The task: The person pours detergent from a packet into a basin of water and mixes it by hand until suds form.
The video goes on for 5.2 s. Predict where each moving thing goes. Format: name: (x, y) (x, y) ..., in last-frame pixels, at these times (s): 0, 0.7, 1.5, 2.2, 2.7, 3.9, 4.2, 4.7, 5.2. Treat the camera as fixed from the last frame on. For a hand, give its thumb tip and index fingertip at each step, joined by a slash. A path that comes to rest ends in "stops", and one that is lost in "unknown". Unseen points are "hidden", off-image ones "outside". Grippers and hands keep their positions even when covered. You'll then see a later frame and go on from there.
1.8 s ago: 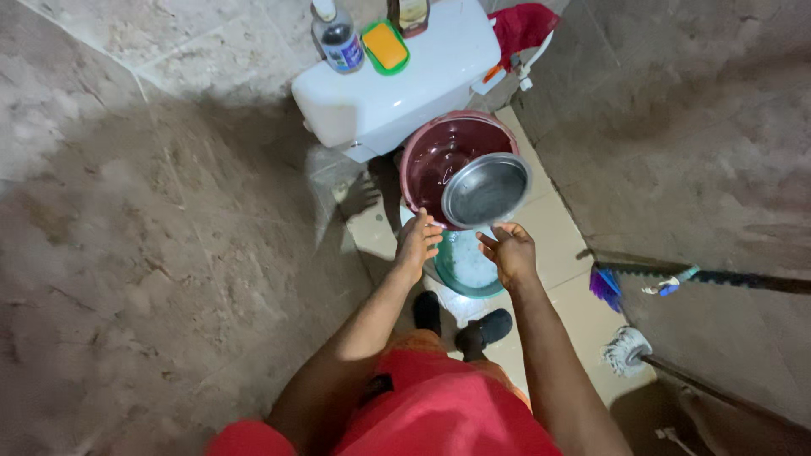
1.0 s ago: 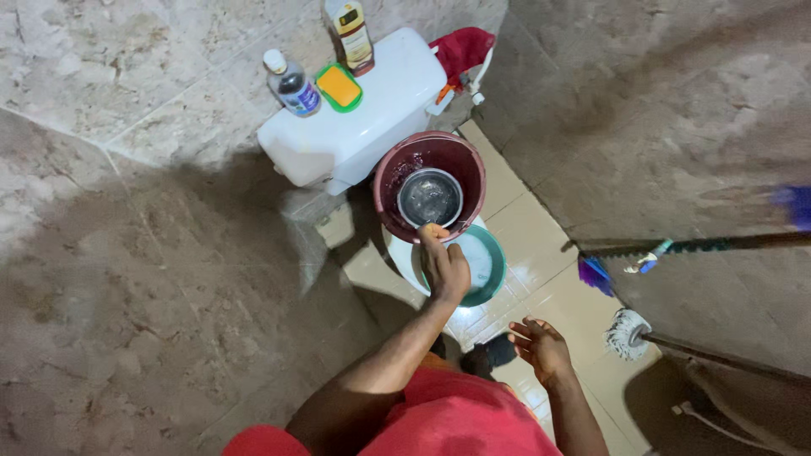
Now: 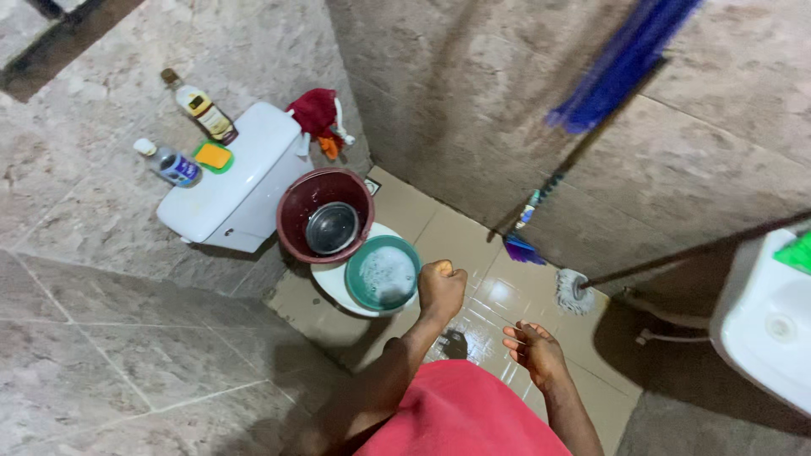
green detergent packet: hidden outside outside outside outside outside outside (759, 292) (659, 378)
left hand: (457, 273)/(442, 286) (601, 335)/(580, 345) (705, 239)/(722, 262) (720, 137)/(763, 167) (772, 149)/outside (795, 247)/(794, 271) (788, 278)/(758, 279) (770, 325)/(737, 297) (668, 413)/(643, 390)
right hand: (525, 324)/(518, 327) (661, 394)/(645, 393) (743, 374)/(725, 371) (759, 292)/(727, 287) outside outside outside (764, 299)/(753, 294) (664, 394)/(621, 383)

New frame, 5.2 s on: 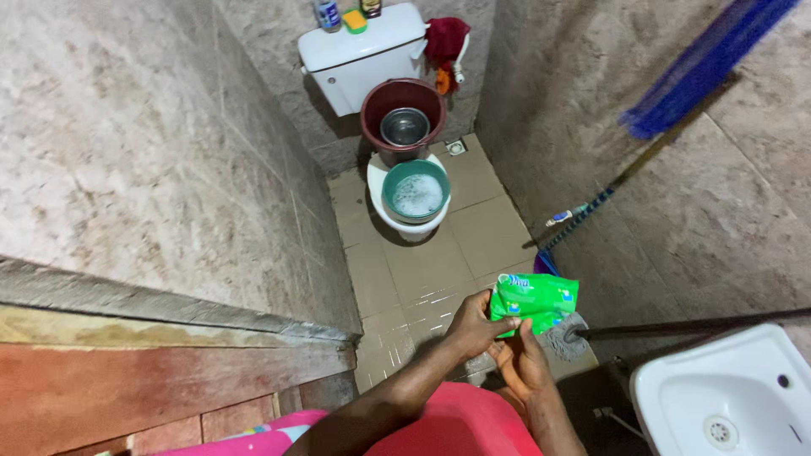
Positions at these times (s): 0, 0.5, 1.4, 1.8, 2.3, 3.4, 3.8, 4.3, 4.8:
green detergent packet: (533, 301) (492, 229) (485, 158) (462, 146) (443, 148) (443, 138) stops
left hand: (518, 322)/(515, 301) (409, 236)/(413, 228) (352, 151)/(383, 153) (355, 153)/(381, 156) (354, 144)/(378, 151) (358, 151)/(379, 157) stops
right hand: (531, 321)/(509, 306) (496, 236)/(475, 232) (485, 160)/(477, 166) (462, 149)/(460, 155) (440, 154)/(448, 152) (439, 146)/(447, 144) stops

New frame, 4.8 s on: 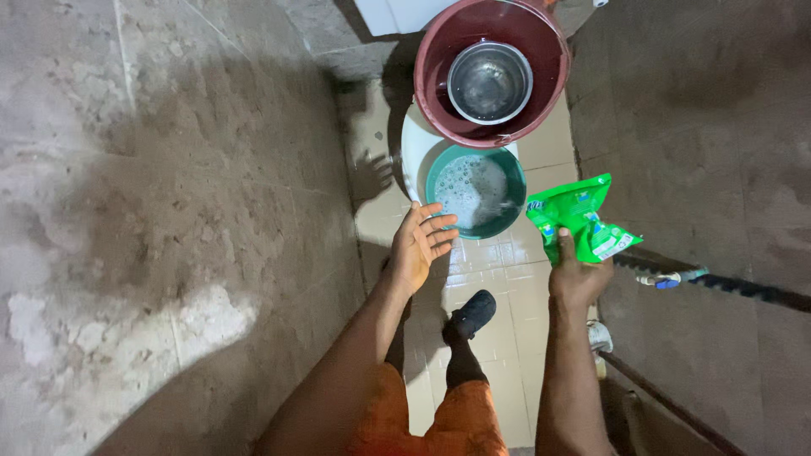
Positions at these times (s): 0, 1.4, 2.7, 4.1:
green detergent packet: (578, 222) (611, 240) (613, 270) outside
left hand: (412, 207)/(441, 207) (418, 227)/(447, 227) (436, 177)/(458, 188) outside
right hand: (562, 232)/(582, 223) (625, 255)/(588, 238) (624, 289)/(594, 265) outside

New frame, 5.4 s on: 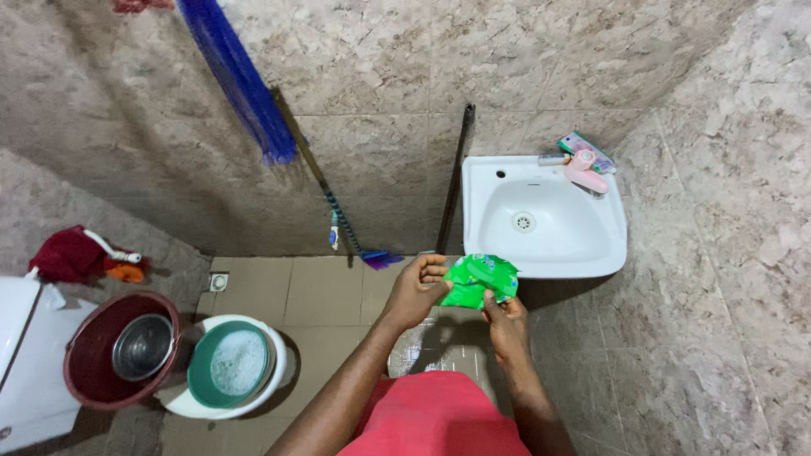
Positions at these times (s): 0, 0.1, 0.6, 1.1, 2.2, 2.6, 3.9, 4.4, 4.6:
green detergent packet: (480, 281) (478, 271) (409, 236) (454, 215) (512, 156) (515, 164) (502, 150) stops
left hand: (449, 285)/(445, 261) (434, 271)/(430, 250) (376, 246)/(374, 231) (396, 221)/(392, 210) (516, 130)/(506, 118) (523, 132)/(518, 134) (448, 152)/(457, 161) (451, 153)/(467, 165) (441, 159)/(464, 167)
right hand: (488, 292)/(485, 291) (487, 282)/(484, 279) (412, 239)/(408, 239) (457, 217)/(456, 214) (510, 161)/(513, 151) (517, 169)/(521, 165) (527, 152)/(528, 156) (553, 167)/(526, 175) (545, 171)/(517, 181)

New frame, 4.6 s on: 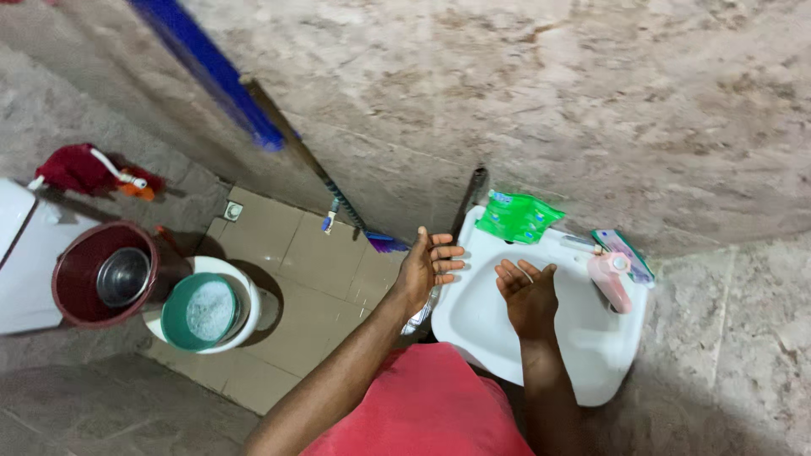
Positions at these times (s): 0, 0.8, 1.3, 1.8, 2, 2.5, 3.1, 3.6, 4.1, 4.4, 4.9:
left hand: (419, 231)/(451, 240) (308, 363)/(329, 358) (295, 454)/(277, 426) (153, 437)/(114, 454) (165, 416)/(134, 423) (70, 436)/(106, 405) (131, 372)/(151, 363) (130, 347)/(147, 337) (145, 337)/(152, 334) stops
right hand: (555, 269)/(519, 264) (416, 331)/(394, 342) (363, 328)/(354, 344) (314, 290)/(313, 307) (300, 285)/(301, 302) (215, 333)/(219, 345) (174, 343)/(179, 343) (171, 329)/(179, 317) (182, 337)/(182, 322) (193, 321)/(193, 306) (214, 327)/(212, 313)

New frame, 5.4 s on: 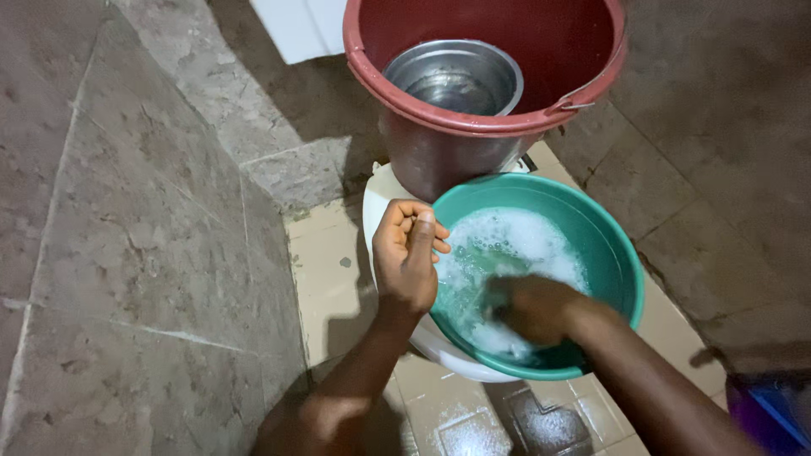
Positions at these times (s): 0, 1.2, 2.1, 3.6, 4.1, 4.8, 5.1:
left hand: (426, 211)/(433, 219) (435, 211)/(438, 217) (435, 214)/(436, 219) (443, 216)/(443, 221) stops
right hand: (498, 322)/(495, 302) (509, 317)/(503, 290) (490, 322)/(478, 291) (503, 306)/(498, 284) (502, 319)/(502, 279) (510, 308)/(484, 289) (494, 333)/(473, 296)

